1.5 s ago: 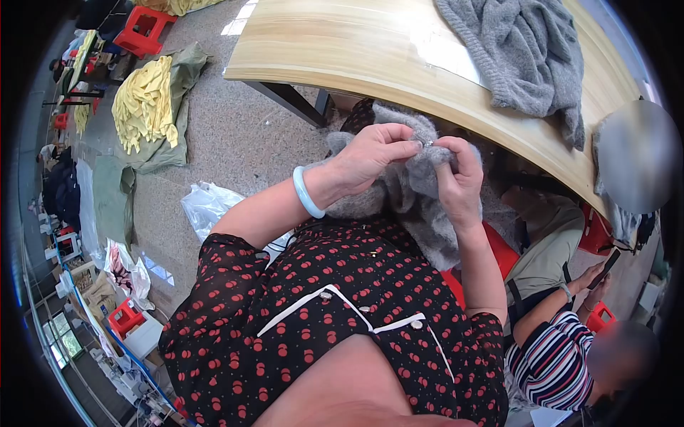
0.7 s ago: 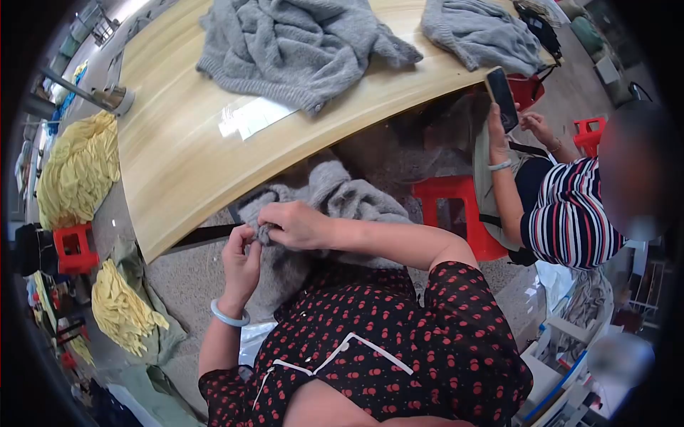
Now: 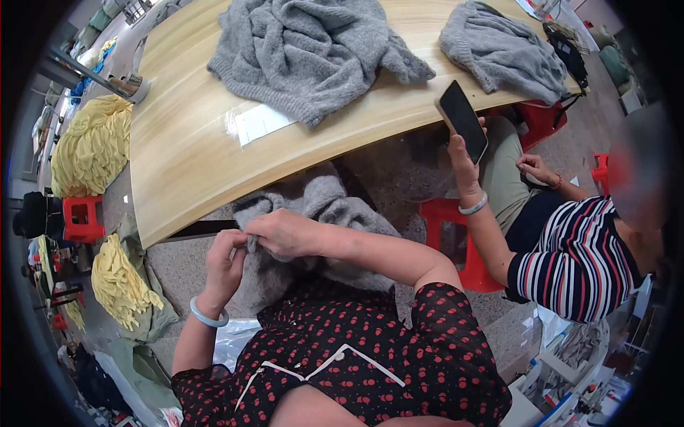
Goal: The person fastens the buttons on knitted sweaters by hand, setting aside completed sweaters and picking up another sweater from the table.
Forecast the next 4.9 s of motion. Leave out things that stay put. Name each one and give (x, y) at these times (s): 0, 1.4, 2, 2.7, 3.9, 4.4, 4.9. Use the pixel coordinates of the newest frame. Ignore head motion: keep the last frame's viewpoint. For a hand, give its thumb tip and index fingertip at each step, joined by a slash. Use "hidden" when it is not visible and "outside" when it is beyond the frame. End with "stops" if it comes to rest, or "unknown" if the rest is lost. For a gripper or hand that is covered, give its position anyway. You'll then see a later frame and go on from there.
grey knitted sweater: (310, 213) (266, 260) (281, 249) (282, 251) (245, 268) (252, 264) (259, 260)
left hand: (243, 247)/(244, 239) (232, 232)/(234, 218) (255, 225)/(256, 217) (245, 243)/(248, 246) (218, 224)/(225, 216) (220, 222)/(227, 216) (229, 218)/(228, 219)
right hand: (258, 239)/(258, 236) (262, 223)/(249, 216) (262, 208)/(257, 192) (300, 180)/(284, 168) (252, 227)/(229, 222) (246, 228)/(238, 212) (240, 214)/(239, 208)

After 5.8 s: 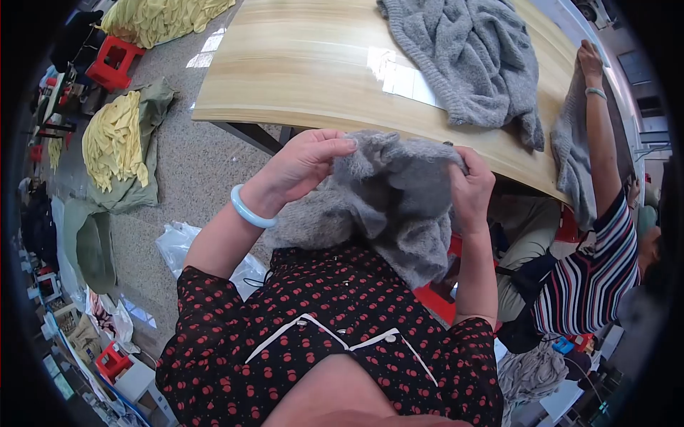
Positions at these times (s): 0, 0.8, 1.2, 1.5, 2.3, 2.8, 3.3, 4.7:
grey knitted sweater: (385, 197) (372, 207) (366, 211) stops
left hand: (350, 144)/(356, 147) (372, 156)/(374, 147) (358, 164)/(363, 154) (353, 162)/(362, 152) (347, 164)/(350, 157) (345, 161)/(352, 153) (352, 146)/(357, 141) (360, 162)/(375, 145)
right hand: (449, 164)/(451, 148) (390, 160)/(387, 147) (375, 166)/(371, 152) (381, 163)/(369, 144) (372, 169)/(361, 156) (372, 162)/(363, 147) (366, 150)/(365, 140) (389, 168)/(383, 154)

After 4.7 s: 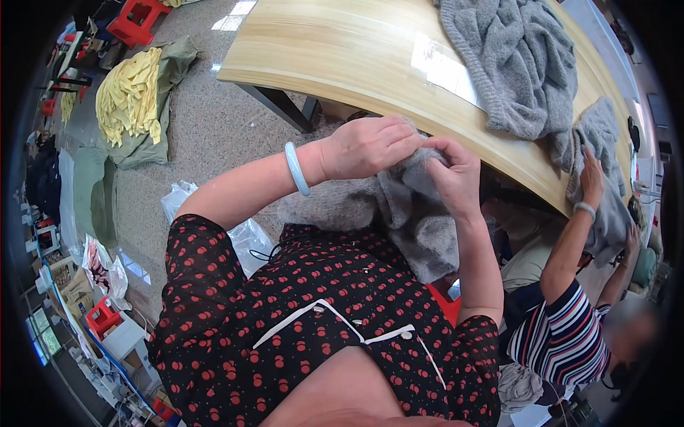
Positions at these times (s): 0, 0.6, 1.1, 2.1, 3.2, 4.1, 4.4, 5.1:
grey knitted sweater: (398, 200) (399, 198) (403, 199) (398, 196) (441, 208) (407, 209) (406, 207) (398, 207)
left hand: (401, 151)/(420, 137) (412, 142)/(420, 132) (399, 168)/(384, 152) (385, 157)/(389, 152) (392, 171)/(411, 169) (424, 154)/(435, 144) (422, 156)/(434, 143) (395, 156)/(406, 142)
right hand: (427, 162)/(424, 147) (433, 156)/(429, 146) (430, 154)/(429, 140) (453, 180)/(457, 163) (472, 181)/(473, 168) (441, 175)/(441, 163) (440, 164)/(441, 153) (414, 151)/(417, 130)

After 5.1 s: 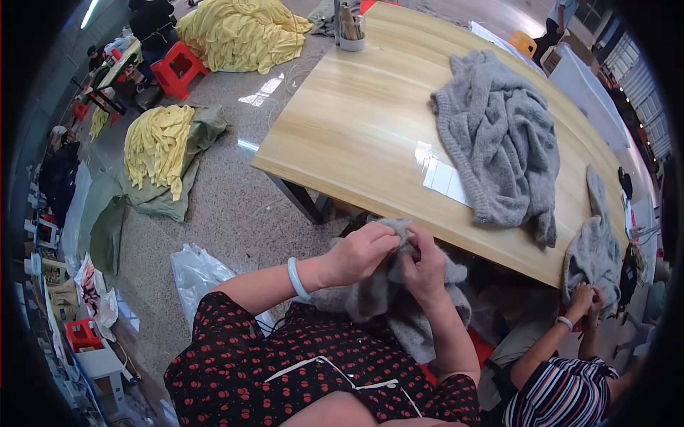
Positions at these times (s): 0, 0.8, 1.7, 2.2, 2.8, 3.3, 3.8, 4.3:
grey knitted sweater: (390, 290) (392, 285) (394, 281) (386, 285) (394, 283) (402, 284) (410, 291) (431, 298)
left hand: (390, 251)/(398, 240) (394, 239)/(401, 233) (379, 251)/(382, 249) (354, 251)/(353, 257) (337, 251)/(337, 251) (372, 256)/(374, 249) (409, 256)/(414, 246) (405, 244)/(415, 240)
right hand: (406, 247)/(408, 231) (412, 238)/(409, 227) (420, 242)/(419, 226) (400, 273)/(408, 257) (443, 262)/(443, 253) (460, 262)/(463, 251) (422, 271)/(423, 257) (427, 263)/(431, 250)

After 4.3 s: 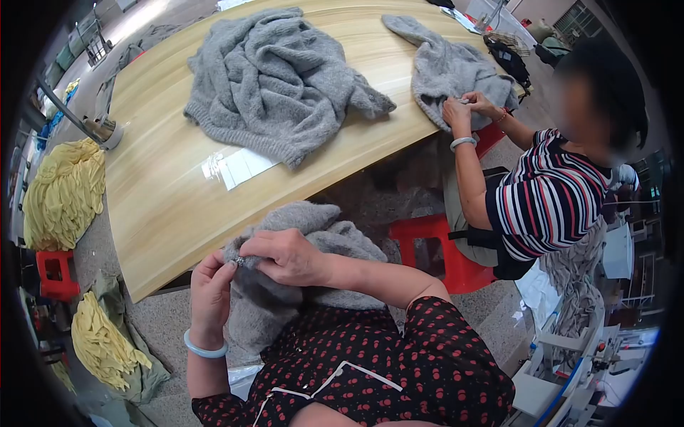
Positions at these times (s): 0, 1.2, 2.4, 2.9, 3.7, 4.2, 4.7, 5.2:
grey knitted sweater: (294, 280) (297, 266) (297, 276) (299, 272) (278, 276) (257, 298) (260, 297) (264, 295)
left hand: (229, 266)/(233, 255) (232, 314)/(234, 318) (246, 266)/(245, 260) (242, 268)/(244, 268) (222, 272)/(231, 257) (226, 259)/(230, 251) (234, 275)/(228, 266) (232, 268)/(229, 260)
right hand: (259, 261)/(245, 252) (269, 280)/(263, 273) (257, 267)/(251, 254) (254, 267)/(253, 260) (304, 213)/(296, 200) (252, 254)/(239, 248) (252, 262)/(238, 257) (253, 254)/(231, 250)

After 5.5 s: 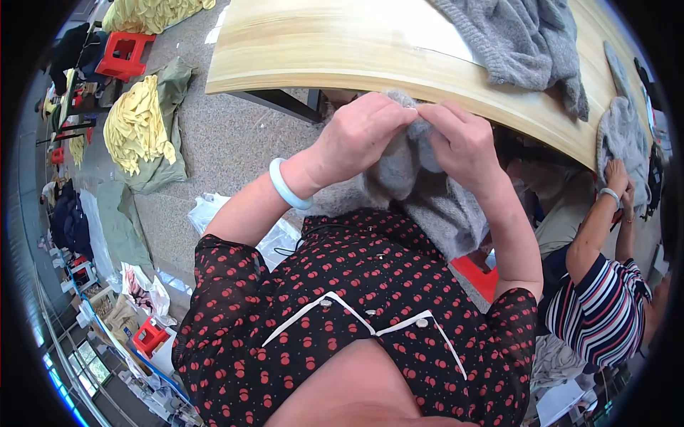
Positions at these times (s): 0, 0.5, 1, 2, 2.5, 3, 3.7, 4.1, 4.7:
grey knitted sweater: (408, 176) (404, 176) (404, 168) (400, 174) (388, 158) (206, 161) (235, 191) hidden hidden
grey knitted sweater: (515, 34) (515, 34) (515, 34) (515, 34) (515, 34) (515, 34) (515, 34) (515, 34) outside
left hand: (396, 125)/(411, 116) (389, 125)/(394, 113) (358, 151)/(368, 147) (354, 134)/(363, 122) (346, 190)/(324, 133) (214, 198)/(204, 121) (201, 147)/(200, 142) unknown
right hand: (434, 127)/(419, 110) (422, 127)/(423, 113) (408, 197)/(398, 180) (432, 158)/(431, 111) (394, 113)/(380, 88) (143, 178)/(121, 107) (448, 150)/(447, 145) (469, 120)/(465, 114) (503, 80)/(510, 69)

